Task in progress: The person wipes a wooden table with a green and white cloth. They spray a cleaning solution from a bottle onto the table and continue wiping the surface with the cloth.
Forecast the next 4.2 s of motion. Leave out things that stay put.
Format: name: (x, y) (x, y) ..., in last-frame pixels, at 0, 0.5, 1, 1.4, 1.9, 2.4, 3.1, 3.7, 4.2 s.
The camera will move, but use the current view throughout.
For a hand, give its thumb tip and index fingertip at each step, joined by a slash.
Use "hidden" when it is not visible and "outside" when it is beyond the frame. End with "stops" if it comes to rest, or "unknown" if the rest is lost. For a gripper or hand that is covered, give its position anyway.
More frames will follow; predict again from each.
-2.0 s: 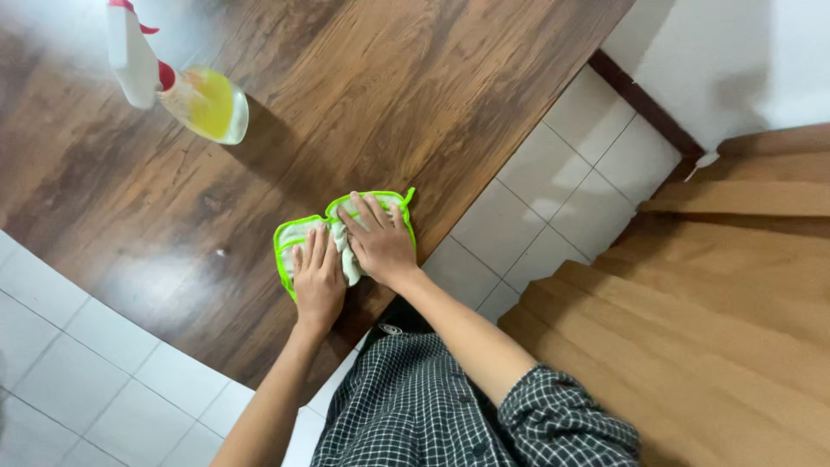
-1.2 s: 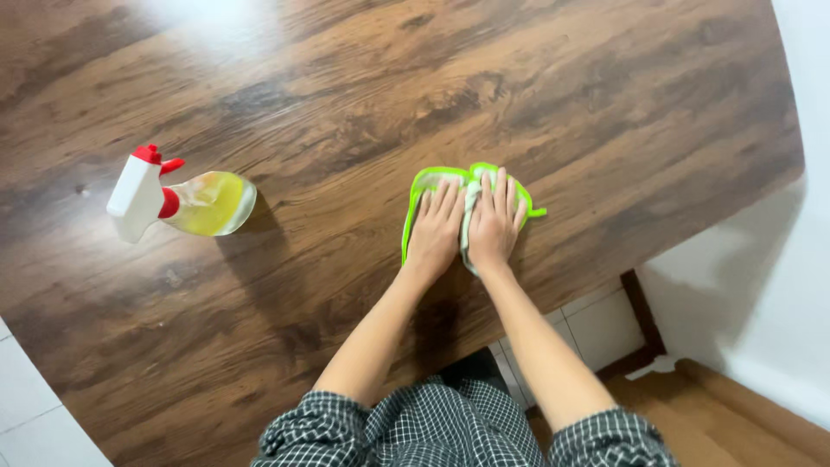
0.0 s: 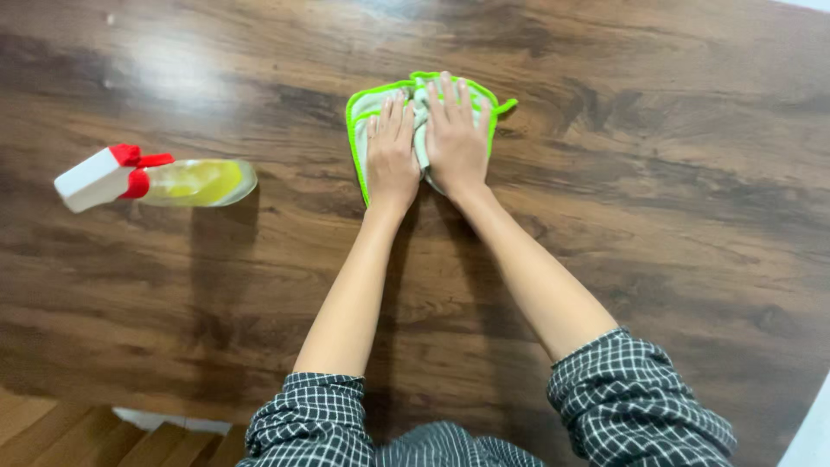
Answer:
white cloth with green trim: (420, 134) (435, 230) (296, 136) (293, 131) (559, 220) (394, 343) (509, 374) (457, 415) (756, 445)
left hand: (413, 133)/(410, 101) (430, 233)/(439, 202) (295, 129)/(277, 103) (282, 122)/(267, 94) (542, 220)/(562, 195) (371, 343)/(389, 325) (499, 383)/(517, 364) (450, 424)/(443, 392) (756, 455)/(781, 432)
right hand: (428, 119)/(434, 84) (449, 229)/(458, 202) (301, 126)/(292, 88) (301, 109)/(298, 74) (586, 213)/(603, 188) (409, 338)/(411, 312) (528, 381)/(538, 355) (473, 421)/(468, 393) (763, 444)/(784, 425)

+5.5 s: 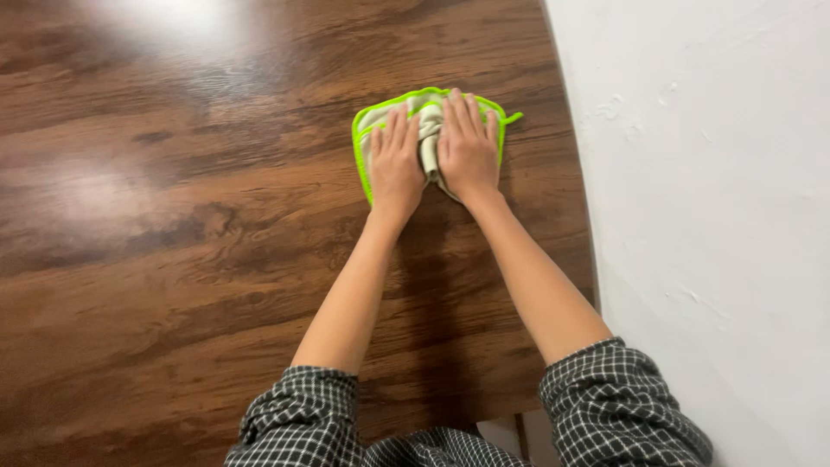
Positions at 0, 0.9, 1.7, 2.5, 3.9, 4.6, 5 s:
white cloth with green trim: (431, 143) (462, 90) (353, 128) (204, 390) (462, 371) (356, 429) (335, 340)
left hand: (413, 147)/(414, 115) (442, 87)/(452, 54) (330, 128)/(343, 96) (196, 389)/(180, 356) (449, 392)/(447, 354) (351, 446)/(330, 410) (328, 343)/(324, 312)
right hand: (444, 136)/(449, 103) (482, 81)/(493, 51) (368, 124)/(378, 94) (215, 384)/(205, 352) (490, 361)/(497, 336) (382, 426)/(371, 402) (355, 339)/(350, 312)

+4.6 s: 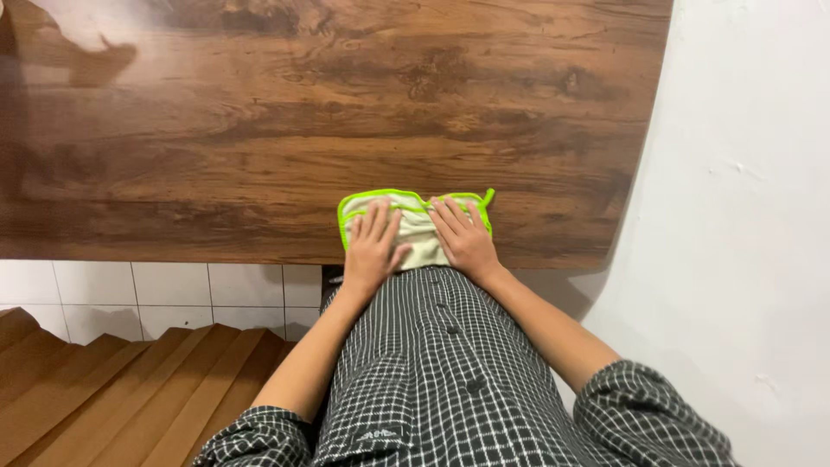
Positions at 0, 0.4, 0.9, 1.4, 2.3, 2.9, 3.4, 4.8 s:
white cloth with green trim: (415, 230) (404, 144) (180, 193) (224, 160) (128, 182) outside (138, 149) (203, 18)
left hand: (407, 243)/(396, 210) (406, 149)/(411, 117) (207, 203)/(194, 176) (230, 167)/(237, 143) (153, 187)/(155, 160) (2, 178)/outside (157, 163)/(157, 131) (225, 47)/(210, 11)
right hand: (438, 232)/(433, 210) (429, 153)/(431, 127) (218, 192)/(199, 164) (276, 166)/(281, 140) (192, 194)/(189, 169) (7, 139)/outside (198, 153)/(197, 123) (249, 35)/(240, 1)

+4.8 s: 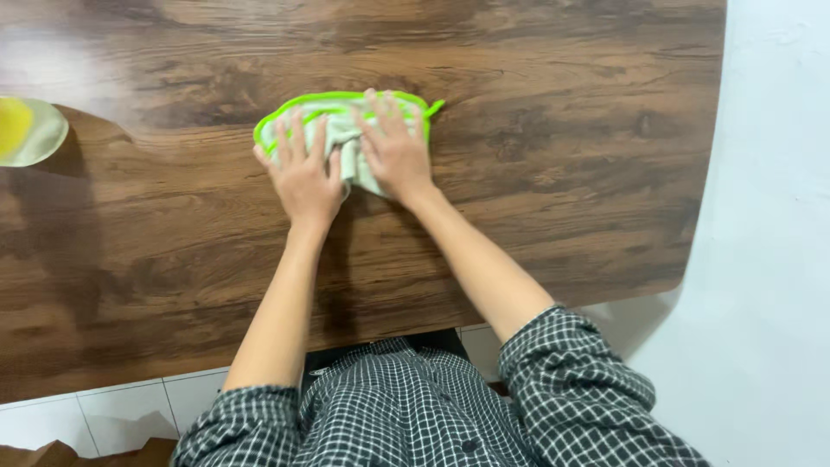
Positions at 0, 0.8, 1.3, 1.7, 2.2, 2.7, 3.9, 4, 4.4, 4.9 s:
white cloth with green trim: (345, 143) (602, 181) (408, 193) (528, 227) (444, 126) (241, 295) (177, 248) stops
spray bottle of yellow cleaner: (13, 130) (13, 130) (13, 130) (13, 130) (13, 130) (13, 130) outside (10, 135) (181, 199) (432, 294)
left hand: (337, 154)/(322, 122) (625, 179)/(637, 147) (423, 197)/(405, 171) (541, 232)/(539, 199) (444, 137)/(432, 99) (193, 306)/(176, 276) outside outside (44, 271)/(16, 217) (377, 449)/(397, 264)
right hand: (364, 141)/(356, 110) (633, 189)/(641, 165) (442, 194)/(434, 166) (555, 226)/(556, 202) (457, 128)/(456, 93) (233, 316)/(213, 290) outside outside (0, 203)/outside (395, 300)/(418, 282)

